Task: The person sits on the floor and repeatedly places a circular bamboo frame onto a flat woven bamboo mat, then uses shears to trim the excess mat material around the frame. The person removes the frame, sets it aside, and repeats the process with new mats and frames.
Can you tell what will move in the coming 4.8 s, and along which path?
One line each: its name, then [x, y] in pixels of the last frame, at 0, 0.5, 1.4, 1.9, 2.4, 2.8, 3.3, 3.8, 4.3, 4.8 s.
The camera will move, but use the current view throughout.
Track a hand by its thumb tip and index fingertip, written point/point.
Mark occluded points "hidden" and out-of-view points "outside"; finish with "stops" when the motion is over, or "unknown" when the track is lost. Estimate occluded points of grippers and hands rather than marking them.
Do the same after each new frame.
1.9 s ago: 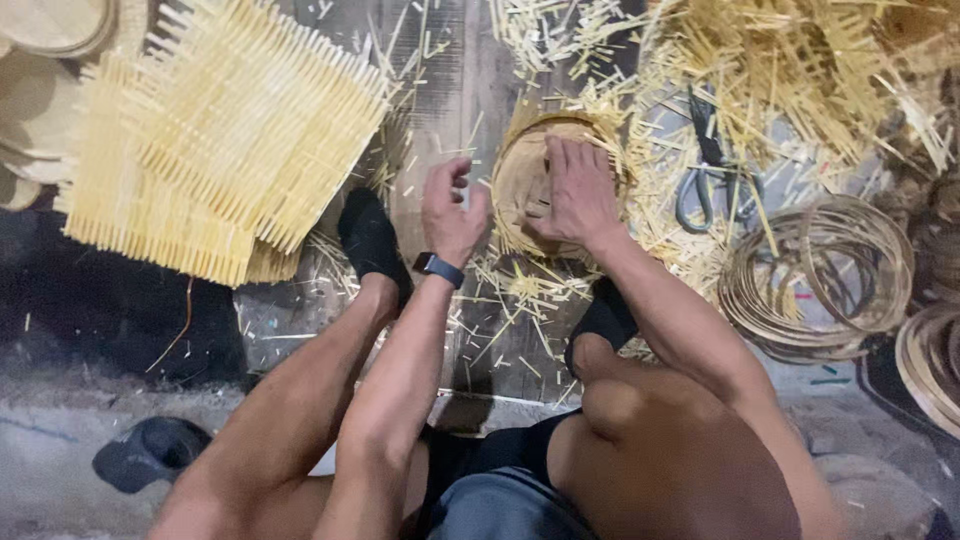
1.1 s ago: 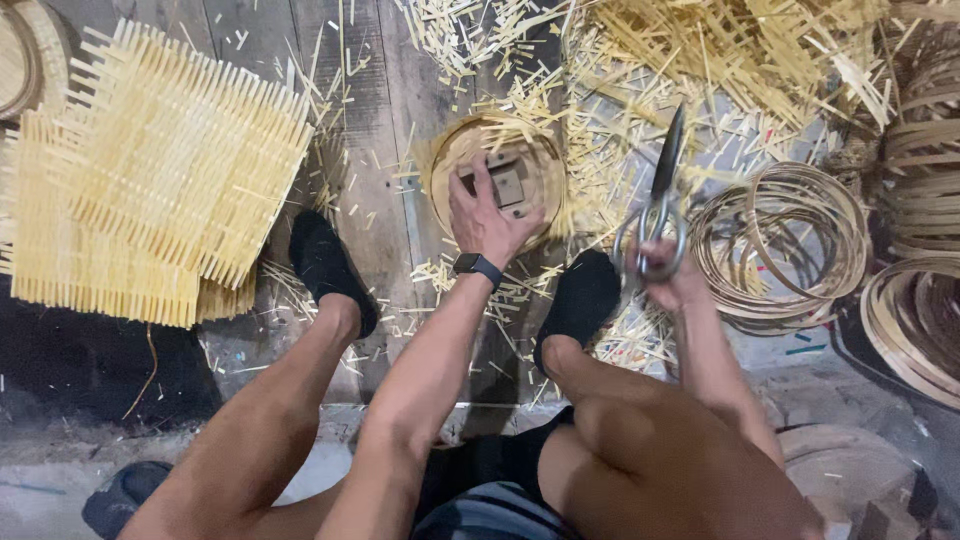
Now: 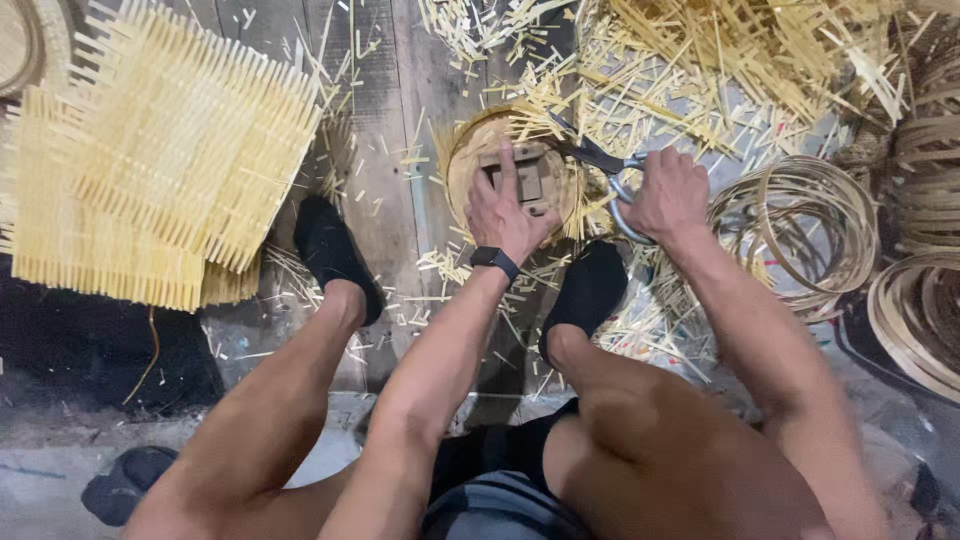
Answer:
large metal shears: [612, 165] [620, 173] [615, 153] [591, 141] [572, 140] [578, 145] [576, 142] [578, 150] [591, 151] [592, 150]
round wooden mold with handle: [514, 180] [515, 179] [518, 185] [520, 184] [510, 193] [509, 195] [507, 188] [509, 200] stops
round woven bamboo tray: [514, 177] [515, 176] [516, 185] [518, 182] [510, 191] [509, 194] [507, 187] [509, 198] stops
left hand: [555, 215]/[502, 141] [550, 221]/[513, 140] [516, 243]/[547, 164] [554, 222]/[531, 163] [523, 244]/[539, 189] [511, 251]/[539, 203] [544, 222]/[500, 154] [517, 252]/[541, 179] [544, 237]/[531, 169] [546, 232]/[536, 172]
right hand: [618, 194]/[659, 175] [626, 192]/[648, 190] [627, 167]/[655, 156] [602, 162]/[638, 138] [602, 143]/[626, 130] [591, 166]/[635, 135] [589, 164]/[627, 133] [615, 155]/[630, 149] [627, 164]/[643, 156] [610, 162]/[638, 136]

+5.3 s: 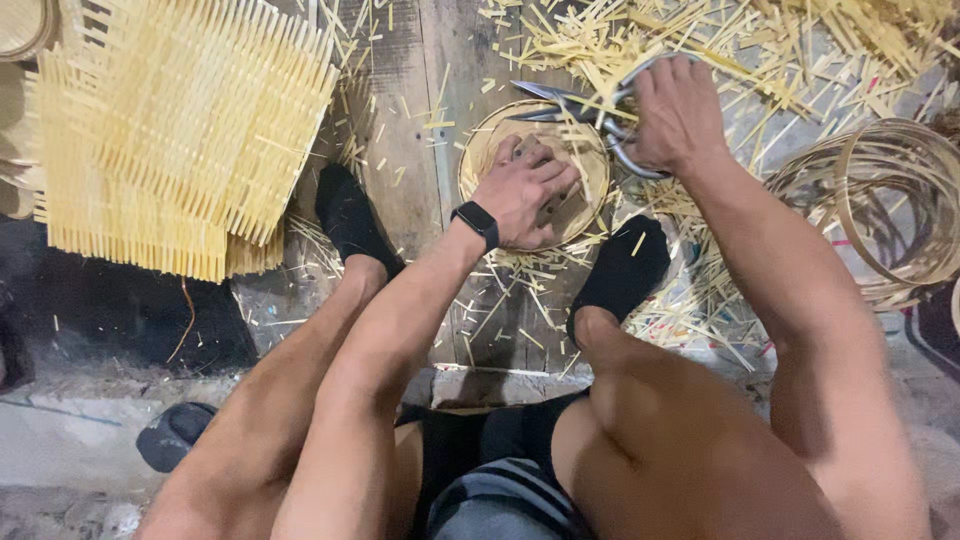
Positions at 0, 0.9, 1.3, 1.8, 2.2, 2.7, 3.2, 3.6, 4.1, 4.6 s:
large metal shears: [597, 114] [765, 70] [752, 74] stops
round wooden mold with handle: [534, 174] [532, 175] [548, 184] [544, 178] [546, 176] [550, 137] [569, 151] [569, 139] [624, 176] [628, 174]
round woven bamboo tray: [534, 174] [530, 172] [547, 176] [545, 173] [546, 171] [549, 135] [561, 142] [557, 123] [472, 127] hidden
left hand: [542, 234]/[572, 175] [535, 148]/[514, 109] [536, 116]/[531, 105] [473, 132]/[469, 131] [480, 170]/[472, 163] [518, 196]/[524, 204] [529, 204]/[512, 151] [533, 129]/[534, 106] [397, 144]/[409, 133] [463, 88]/[454, 68]
right hand: [618, 129]/[655, 83] [710, 100]/[787, 96] [603, 158]/[614, 153] [603, 190]/[611, 181] [606, 184]/[608, 184] [592, 182]/[591, 186] [575, 176]/[604, 139] [568, 173]/[596, 139] [659, 200]/[651, 159] [663, 196]/[658, 163]

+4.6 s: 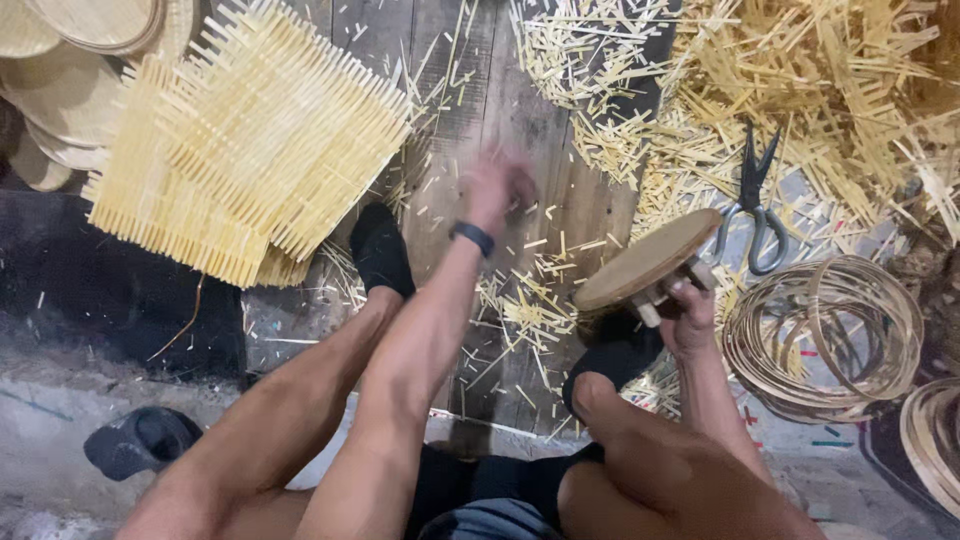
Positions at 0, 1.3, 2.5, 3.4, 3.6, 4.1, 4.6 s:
round wooden mold with handle: [650, 262] [549, 255] hidden hidden hidden hidden hidden
woven bamboo mat: [288, 127] [511, 129] [539, 185] [563, 213] stops
thin bamboo hoop: [866, 321] [866, 321] [890, 331] [609, 287] [574, 269] [554, 219] [556, 213]
left hand: [508, 161]/[501, 142] [508, 238]/[517, 224] [471, 193]/[434, 167] [477, 199]/[513, 219] [459, 179]/[473, 209] [482, 197]/[478, 184] [484, 195]/[477, 186]
right hand: [677, 288]/[673, 259] [685, 231]/[645, 224] [835, 346]/[868, 343] [776, 229]/[726, 268] [706, 214]/[689, 264] [630, 217]/[639, 206] [635, 211]/[641, 202]

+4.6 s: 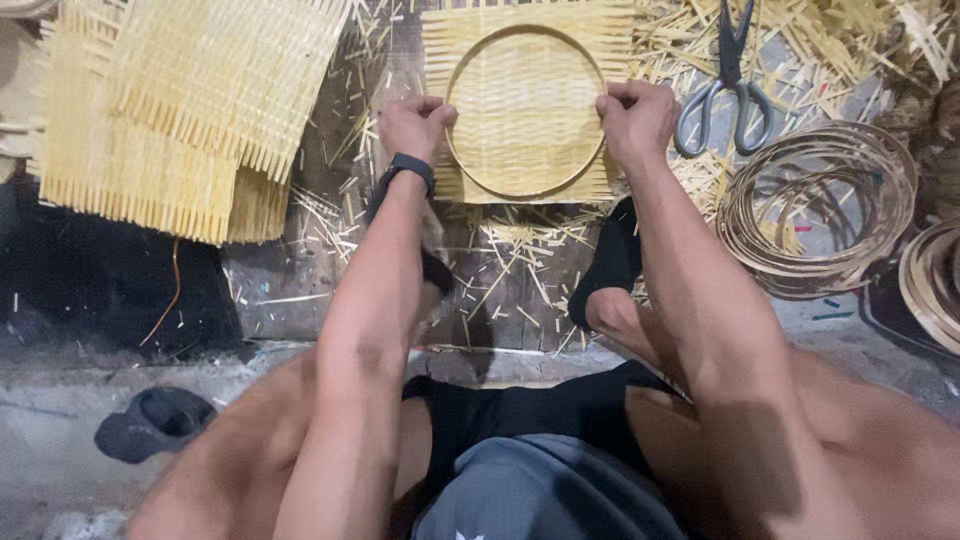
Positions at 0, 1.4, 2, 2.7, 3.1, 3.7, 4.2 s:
round wooden mold with handle: hidden hidden hidden hidden hidden [547, 144] [540, 117]
woven bamboo mat: [525, 102] [534, 103] [529, 125] [526, 125] [535, 126] [549, 141] [542, 112]
thin bamboo hoop: [525, 112] [529, 95] [532, 115] [531, 112] [538, 127] [558, 154] [548, 110]
left hand: [448, 108]/[439, 100] [520, 29]/[512, 29] [526, 39]/[497, 62] [458, 99]/[453, 119] [500, 69]/[474, 36] [508, 218]/[520, 200] [422, 133]/[426, 108]
right hand: [604, 98]/[608, 88] [491, 199]/[492, 138] [558, 33]/[567, 77] [461, 48]/[501, 55] outside/[628, 6] [607, 174]/[639, 102] [513, 181]/[520, 89]

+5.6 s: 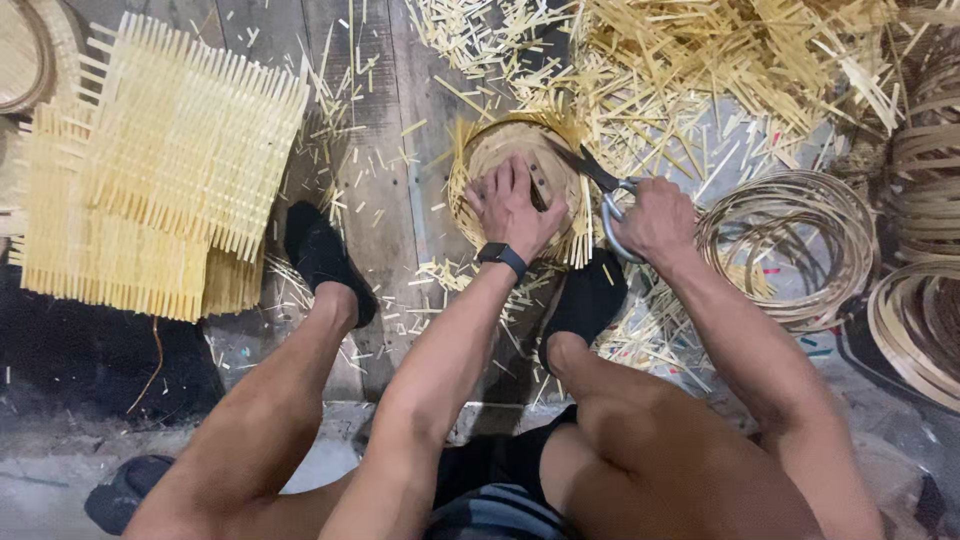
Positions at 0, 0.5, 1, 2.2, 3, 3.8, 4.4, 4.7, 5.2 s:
large metal shears: [607, 183] [615, 171] [601, 161] [596, 155] [596, 157] [594, 161] [571, 148] [578, 164] [572, 160]
round wooden mold with handle: [523, 183] [526, 184] [529, 191] [508, 195] [508, 196] [508, 208] [511, 199] [510, 204] [512, 216]
woven bamboo mat: [523, 186] [523, 190] [525, 194] [507, 196] [508, 194] [508, 205] [512, 197] [511, 202] [513, 215]
thin bamboo hoop: [523, 186] [524, 189] [526, 192] [508, 196] [508, 196] [508, 207] [512, 199] [511, 204] [513, 215]
left hand: [559, 201]/[517, 155] [559, 217]/[532, 158] [549, 232]/[542, 169] [542, 224]/[512, 156] [546, 212]/[502, 158] [530, 250]/[543, 189] [553, 222]/[491, 166] [541, 243]/[517, 170] [521, 266]/[542, 189]
right hand: [605, 207]/[645, 202] [636, 186]/[655, 175] [608, 182]/[646, 159] [618, 170]/[645, 161] [616, 181]/[644, 153] [609, 178]/[639, 168] [593, 174]/[620, 141] [600, 185]/[634, 177] [583, 184]/[616, 150]

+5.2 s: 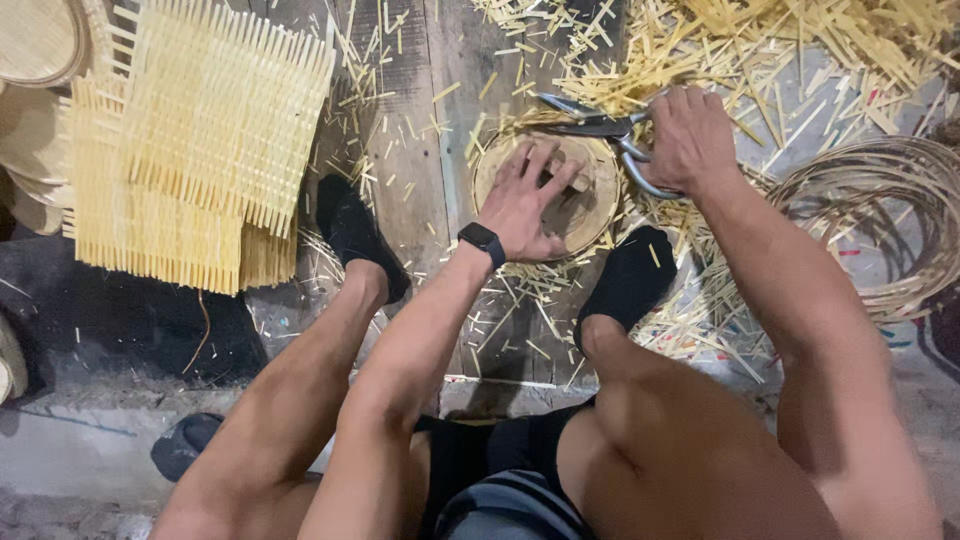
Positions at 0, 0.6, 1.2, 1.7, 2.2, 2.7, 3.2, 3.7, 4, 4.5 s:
large metal shears: [615, 127] [735, 92] stops
round wooden mold with handle: [546, 189] [551, 193] [562, 195] [562, 193] [561, 175] [587, 169] [601, 161] [631, 190] [632, 194] [648, 188]
woven bamboo mat: [546, 189] [551, 192] [562, 194] [562, 191] [561, 175] [581, 160] [593, 149] [495, 144] [508, 157] [504, 155]
thin bamboo hoop: [546, 189] [551, 192] [562, 194] [562, 191] [561, 175] [581, 160] [593, 149] [495, 144] [508, 157] [504, 155]
left hand: [553, 243]/[579, 160] [512, 144]/[511, 130] [515, 136]/[510, 115] [498, 195]/[493, 194] [527, 228]/[531, 231] [523, 218]/[518, 186] [571, 171]/[568, 134] [419, 110]/[428, 132] [437, 120]/[440, 140] [431, 172]/[432, 177]
right hand: [629, 151]/[670, 112] [674, 158]/[711, 137] [618, 167]/[633, 158] [622, 192]/[625, 197] [601, 214]/[598, 214] [566, 222]/[644, 141] [572, 216]/[628, 147] [652, 226]/[676, 153] [650, 230]/[678, 164] [668, 225]/[694, 162]

